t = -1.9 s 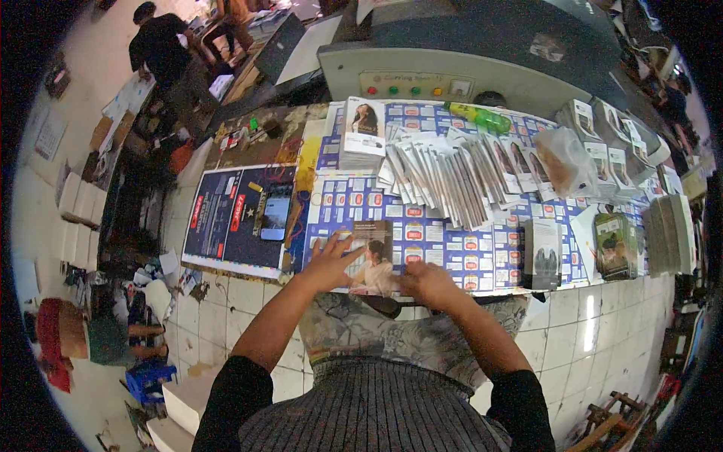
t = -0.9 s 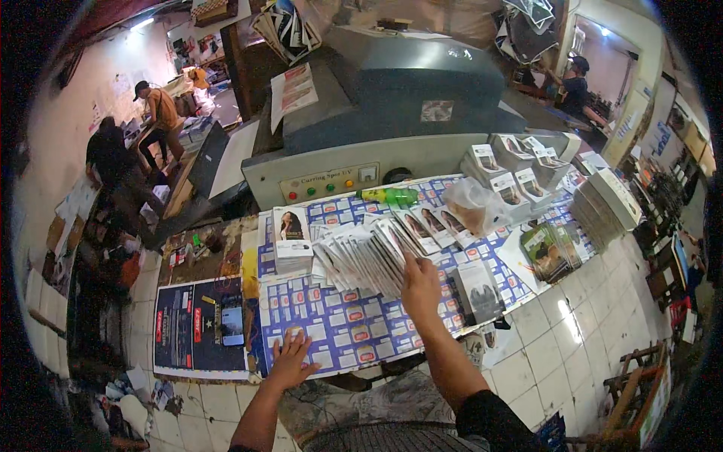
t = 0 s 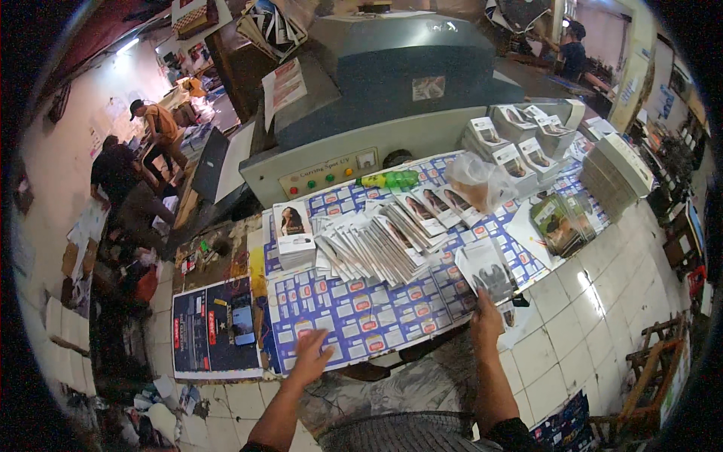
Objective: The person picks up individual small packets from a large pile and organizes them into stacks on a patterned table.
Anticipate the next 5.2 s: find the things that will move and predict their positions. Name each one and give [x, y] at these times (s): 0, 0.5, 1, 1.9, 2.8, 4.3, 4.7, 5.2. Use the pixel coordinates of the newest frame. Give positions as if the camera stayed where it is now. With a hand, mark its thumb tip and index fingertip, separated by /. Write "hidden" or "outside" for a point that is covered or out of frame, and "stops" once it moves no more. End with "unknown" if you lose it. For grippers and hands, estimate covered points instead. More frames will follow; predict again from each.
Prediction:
folded printed brochure: [485, 271] [346, 333] [323, 352] [359, 327] [331, 334] stops
small clear creasing tool: hidden hidden hidden hidden hidden hidden [390, 308] [366, 302]
left hand: [338, 350]/[330, 330] [339, 347]/[344, 339] [299, 349]/[322, 336] [364, 342]/[351, 318] [319, 343]/[311, 320] [329, 359]/[321, 327] stops
right hand: [473, 306]/[477, 288] [358, 343]/[370, 313] [339, 353]/[337, 342] [381, 318]/[374, 316] [342, 346]/[335, 322] [348, 336]/[344, 312] [398, 319]/[398, 297] [367, 315]/[359, 301]

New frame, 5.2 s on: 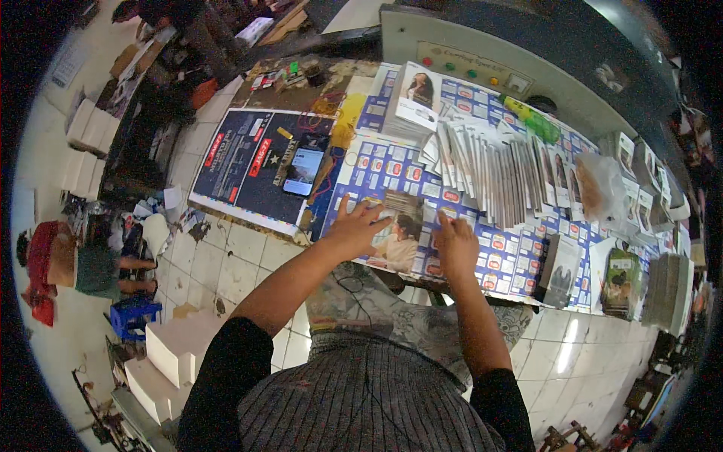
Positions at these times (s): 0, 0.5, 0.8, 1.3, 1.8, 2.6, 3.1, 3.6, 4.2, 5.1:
folded printed brochure: [396, 232] [398, 234] [397, 231] [393, 231] [518, 182] [533, 178] [533, 178] [533, 178] hidden hidden
folded printed brochure: [560, 270] [560, 270] [560, 270] [560, 270] [560, 270] [488, 249] [403, 245] [388, 239] [421, 231] [397, 230]
small clear creasing tool: [445, 217] [425, 234] [462, 233] hidden hidden hidden hidden hidden hidden hidden
left hand: [374, 252]/[388, 216] [370, 252]/[386, 216] [372, 250]/[385, 217] [371, 253]/[375, 217] [376, 250]/[375, 217] [422, 279]/[431, 250] [392, 253]/[401, 250] [362, 233]/[386, 230] [389, 224]/[391, 197] [369, 229]/[372, 207]
right hand: [438, 230]/[439, 211] [426, 248]/[425, 226] [451, 252]/[452, 233] [402, 239]/[408, 230] [508, 201]/[516, 186] [472, 281]/[488, 259] [408, 265]/[432, 235] [399, 269]/[407, 248] [440, 241]/[449, 233] [405, 243]/[409, 219]

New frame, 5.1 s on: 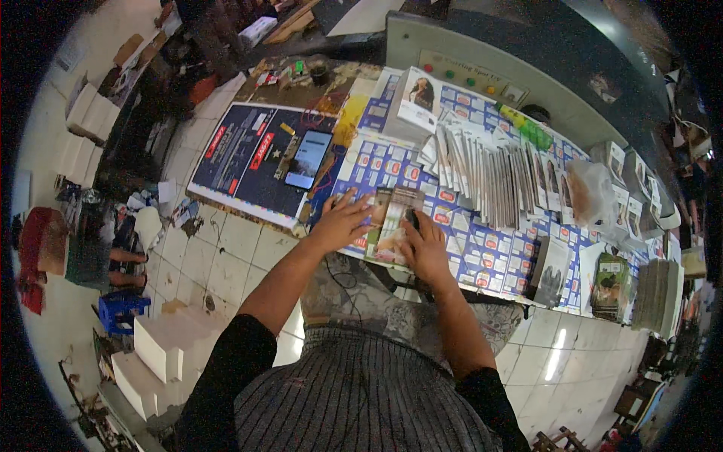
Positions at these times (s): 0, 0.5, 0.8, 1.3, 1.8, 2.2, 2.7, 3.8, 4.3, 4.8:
left hand: [366, 226]/[370, 205] [370, 240]/[372, 206] unknown
right hand: [401, 240]/[406, 217] [384, 250]/[392, 219] [384, 250]/[391, 220] [383, 250]/[392, 220] [386, 242]/[397, 212] [387, 236]/[399, 207] [387, 234]/[399, 206] [387, 235]/[399, 205] [409, 233]/[424, 210] [434, 238]/[453, 218]

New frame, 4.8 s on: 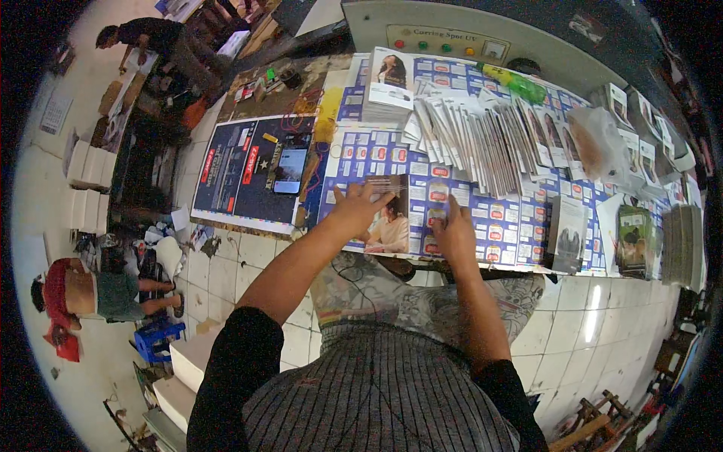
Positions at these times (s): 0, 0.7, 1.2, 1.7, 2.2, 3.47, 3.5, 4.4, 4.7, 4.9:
folded printed brochure: [387, 215] [384, 216] [386, 215] [386, 212] [508, 148] [523, 141] [523, 141] hidden hidden hidden
folded printed brochure: [568, 234] [568, 234] [568, 234] [568, 234] [568, 234] [406, 228] [403, 228] [420, 214] stops
small clear creasing tool: [439, 207] [412, 182] [424, 246] hidden hidden hidden hidden hidden hidden hidden
left hand: [365, 239]/[392, 191] [360, 239]/[389, 194] [360, 239]/[389, 192] [361, 237]/[371, 198] [372, 232]/[366, 194] [391, 236]/[400, 243] [390, 235]/[399, 242] [382, 216]/[387, 195] [410, 232]/[412, 204] [411, 234]/[412, 205]
right hand: [435, 217]/[451, 193] [431, 189]/[423, 170] [437, 255]/[422, 235] [392, 212]/[409, 197] [512, 172]/[513, 156] [421, 247]/[444, 217] [418, 248]/[441, 217] [436, 221]/[445, 210] [454, 210]/[440, 209] [443, 211]/[432, 209]

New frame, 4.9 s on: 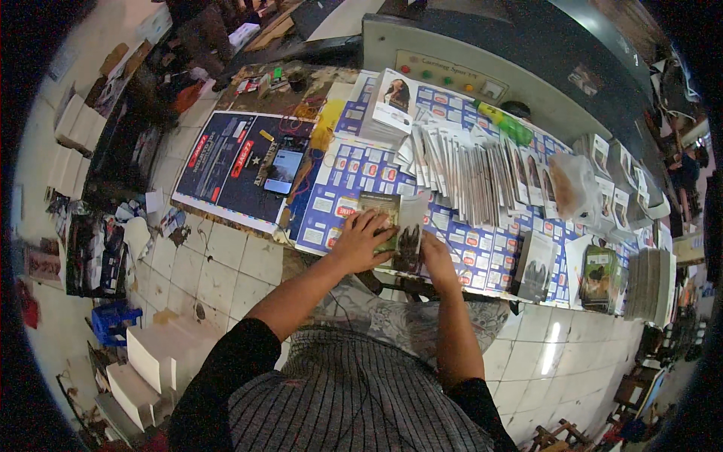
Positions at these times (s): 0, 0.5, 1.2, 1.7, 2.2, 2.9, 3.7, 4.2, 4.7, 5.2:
folded printed brochure: [401, 234] [379, 233] [370, 230] [371, 231] [371, 231] [373, 231] [371, 232] [369, 233] [369, 230] [509, 177]
small clear creasing tool: hidden hidden hidden hidden hidden hidden [413, 224] [397, 250] hidden hidden
left hand: [389, 251]/[394, 224] [358, 235]/[365, 213] [351, 238]/[360, 211] [352, 259]/[358, 211] [350, 258]/[358, 210] [353, 261]/[357, 210] [346, 263]/[373, 218] [350, 264]/[371, 218] [346, 260]/[361, 213] [347, 259]/[352, 213]
right hand: [422, 232]/[411, 230] [385, 240]/[392, 215] [365, 251]/[376, 220] [365, 250]/[374, 219] unknown

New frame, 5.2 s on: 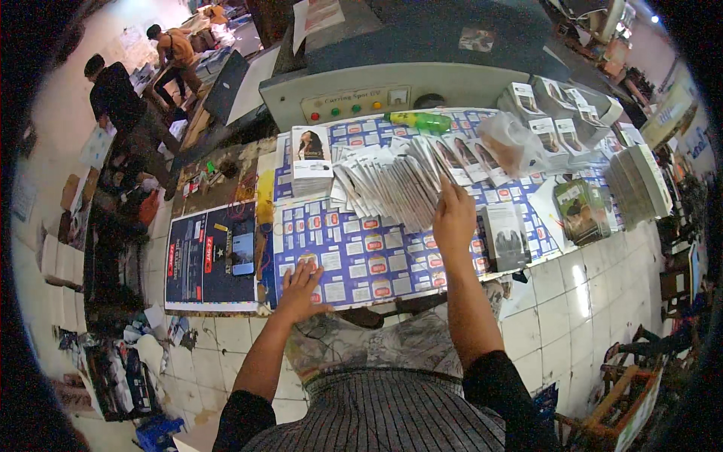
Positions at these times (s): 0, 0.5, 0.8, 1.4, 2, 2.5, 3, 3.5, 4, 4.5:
folded printed brochure: [507, 236] [507, 236] [499, 238] [348, 282] [349, 273] [368, 263] [351, 268] [343, 271] stops
left hand: [332, 307]/[320, 266] [333, 307]/[319, 267] [331, 302]/[318, 267] [345, 293]/[352, 287] [328, 287]/[336, 276] [359, 284]/[358, 261] [349, 285]/[347, 259] [328, 280]/[322, 260] [335, 289]/[324, 259] [335, 294]/[323, 260]
right hand: [440, 202]/[439, 181] [458, 206]/[479, 195] [481, 266]/[493, 249] [364, 291]/[374, 258] [364, 280]/[360, 272] [387, 258]/[385, 250] [359, 271]/[357, 251] [344, 283]/[342, 256] stops

